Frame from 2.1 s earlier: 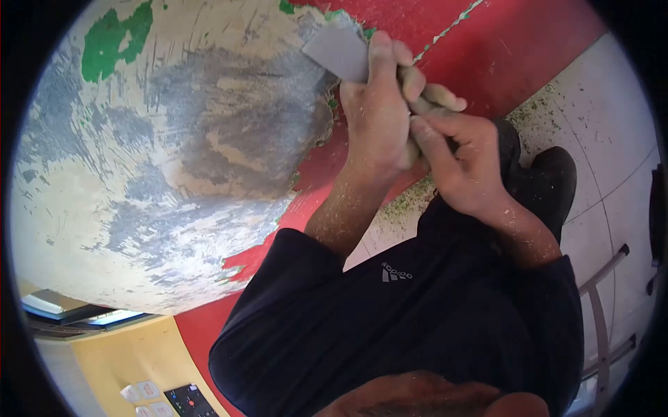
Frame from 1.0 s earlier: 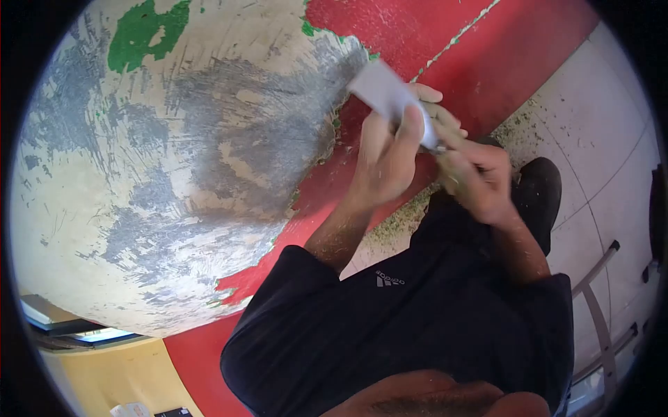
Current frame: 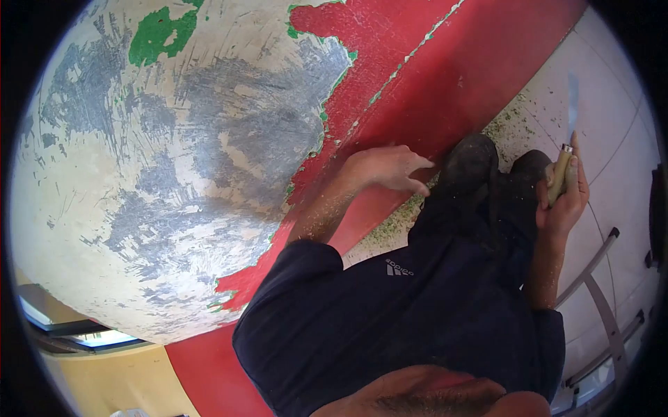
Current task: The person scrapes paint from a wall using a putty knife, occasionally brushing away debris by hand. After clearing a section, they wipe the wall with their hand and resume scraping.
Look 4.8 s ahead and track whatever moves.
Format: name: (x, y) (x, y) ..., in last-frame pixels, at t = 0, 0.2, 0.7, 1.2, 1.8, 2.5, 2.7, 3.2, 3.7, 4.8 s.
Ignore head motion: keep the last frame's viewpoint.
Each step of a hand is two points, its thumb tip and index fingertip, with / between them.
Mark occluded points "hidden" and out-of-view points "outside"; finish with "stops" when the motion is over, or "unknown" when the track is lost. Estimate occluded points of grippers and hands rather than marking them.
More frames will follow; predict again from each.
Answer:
putty knife with wooden handle: (569, 138) (570, 139) (549, 133) (537, 129) (522, 121) (519, 129) (521, 131) (482, 112) (368, 103) (359, 99)
left hand: (423, 155)/(431, 123) (391, 130)/(377, 87) (446, 159)/(456, 133) (435, 150)/(444, 125) (429, 150)/(436, 125) (439, 95)/(428, 62) (455, 120)/(456, 86) (336, 119)/(338, 98) (339, 66)/(375, 62) (342, 51)/(371, 71)
right hand: (576, 157)/(571, 133) (574, 158)/(569, 136) (557, 153)/(551, 129) (544, 151)/(540, 126) (554, 147)/(527, 122) (528, 147)/(524, 124) (528, 149)/(526, 127) (491, 130)/(485, 105) (391, 132)/(379, 109) (380, 127)/(370, 112)

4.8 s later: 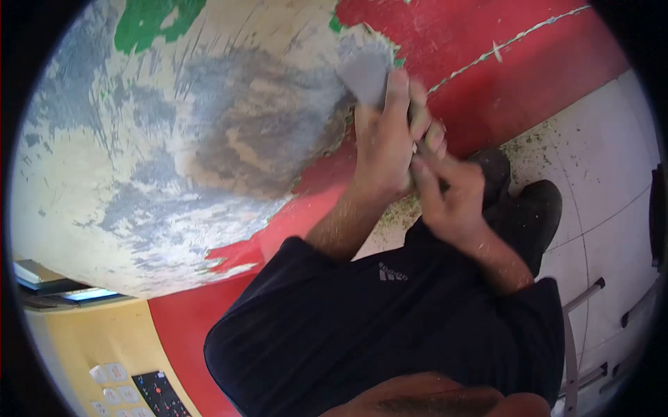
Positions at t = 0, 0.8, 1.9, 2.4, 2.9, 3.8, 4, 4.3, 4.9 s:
putty knife with wooden handle: (399, 123) (388, 119) (383, 100) (392, 103) (403, 130) (411, 125) (411, 138) stops
left hand: (394, 62)/(421, 94) (371, 64)/(404, 85) (377, 35)/(404, 61) (387, 42)/(414, 67) (410, 71)/(422, 103) (414, 67)/(432, 93) (416, 80)/(432, 108) (422, 81)/(431, 113) (418, 76)/(428, 105)
right hand: (414, 157)/(407, 139) (408, 163)/(397, 143) (402, 145)/(390, 126) (412, 144)/(402, 127) (422, 156)/(414, 134) (427, 156)/(414, 144) (427, 159)/(418, 165) (428, 167)/(420, 174) (427, 163)/(421, 164)

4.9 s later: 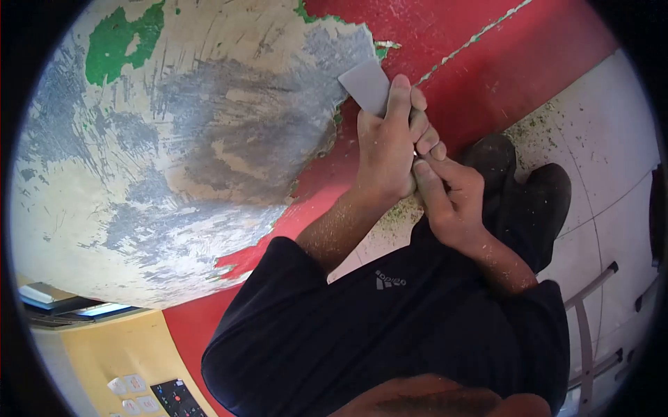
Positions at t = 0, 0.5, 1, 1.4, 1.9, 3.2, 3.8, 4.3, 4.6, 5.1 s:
putty knife with wooden handle: (401, 131) (398, 106) (406, 126) (387, 105) (392, 103) (385, 102) (392, 104) (392, 123) (386, 126) (364, 117)
left hand: (401, 65)/(416, 95) (394, 60)/(414, 92) (395, 74)/(420, 102) (369, 42)/(401, 82) (378, 39)/(408, 71) (374, 33)/(395, 71) (384, 41)/(407, 68) (383, 52)/(406, 83) (373, 38)/(398, 66) (345, 45)/(372, 74)
right hand: (421, 157)/(415, 158) (416, 157)/(409, 158) (422, 166)/(413, 161) (413, 147)/(401, 143) (414, 149)/(407, 156) (413, 143)/(406, 149) (418, 140)/(406, 146) (413, 153)/(403, 164) (412, 160)/(401, 170) (392, 145)/(386, 153)

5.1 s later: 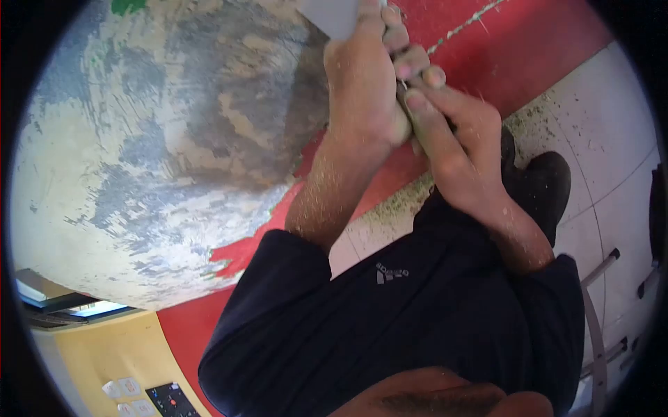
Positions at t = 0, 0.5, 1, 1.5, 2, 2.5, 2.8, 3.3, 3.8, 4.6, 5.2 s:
putty knife with wooden handle: (382, 63) (378, 35) (392, 51) (393, 66) (385, 34) (411, 21) (414, 59) (415, 44) (420, 69) (417, 73) (420, 56)
left hand: (365, 0)/(392, 22) outside outside/(398, 12) outside/(403, 28) outside outside/(415, 6) outside/(414, 28) outside/(422, 10) outside/(428, 23) (410, 5)/(428, 32) outside/(428, 20)
right hand: (410, 91)/(403, 102) (408, 80)/(395, 87) (424, 89)/(408, 96) (422, 95)/(412, 107) (420, 81)/(405, 81) (438, 78)/(428, 91) (432, 96)/(425, 111) (442, 81)/(432, 96) (443, 93)/(433, 107) (439, 95)/(432, 112) (443, 88)/(430, 96)

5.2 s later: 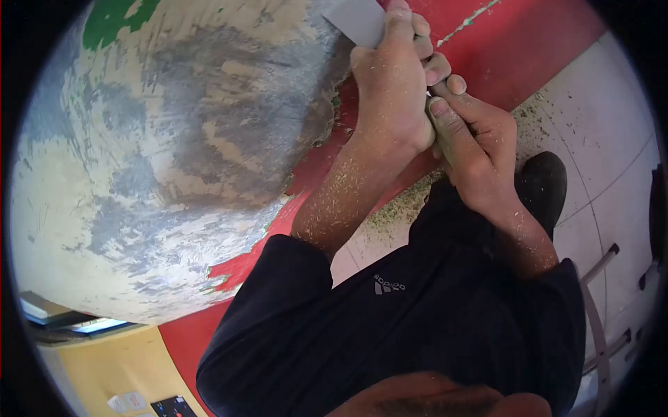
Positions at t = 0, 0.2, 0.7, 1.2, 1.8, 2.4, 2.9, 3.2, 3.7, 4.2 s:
putty knife with wooden handle: (408, 73) (403, 74) (607, 91) (610, 191) (537, 197) (436, 165) (463, 131) (400, 81) (392, 70) (402, 60)
left hand: (390, 5)/(416, 32) (394, 15)/(411, 53) (410, 55)/(355, 1) (365, 71)/(309, 31) (229, 208)/(196, 221) (389, 177)/(387, 157) (437, 142)/(463, 102) (369, 30)/(425, 34) (350, 7)/(398, 19) (381, 7)/(424, 33)
right hand: (433, 107)/(420, 115) (433, 100)/(420, 107) (609, 123)/(602, 93) (603, 218)/(605, 187) (537, 219)/(540, 192) (439, 192)/(442, 155) (467, 168)/(476, 121) (433, 134)/(420, 81) (425, 118)/(422, 85) (432, 105)/(423, 65)

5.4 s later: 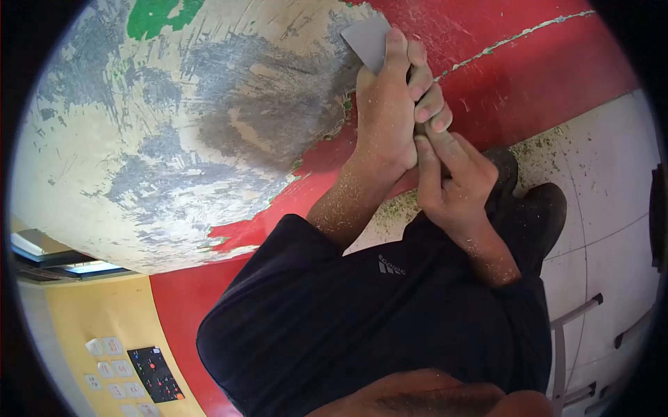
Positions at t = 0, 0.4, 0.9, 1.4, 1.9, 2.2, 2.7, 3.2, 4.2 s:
putty knife with wooden handle: (405, 106) (404, 102) (403, 103) (399, 81) (397, 97) (394, 99) (383, 69) (397, 91) (403, 110)
left hand: (388, 40)/(418, 70) (390, 19)/(415, 56) (393, 21)/(416, 55) (390, 10)/(411, 39) (379, 22)/(403, 51) (387, 23)/(411, 49) outside/(392, 29) (390, 21)/(412, 54) (399, 28)/(423, 63)
right hand: (420, 151)/(424, 133) (427, 136)/(428, 112) (423, 138)/(420, 112) (422, 130)/(417, 99) (420, 137)/(416, 113) (417, 139)/(412, 109) (415, 111)/(408, 80) (416, 136)/(412, 116) (425, 135)/(418, 123)

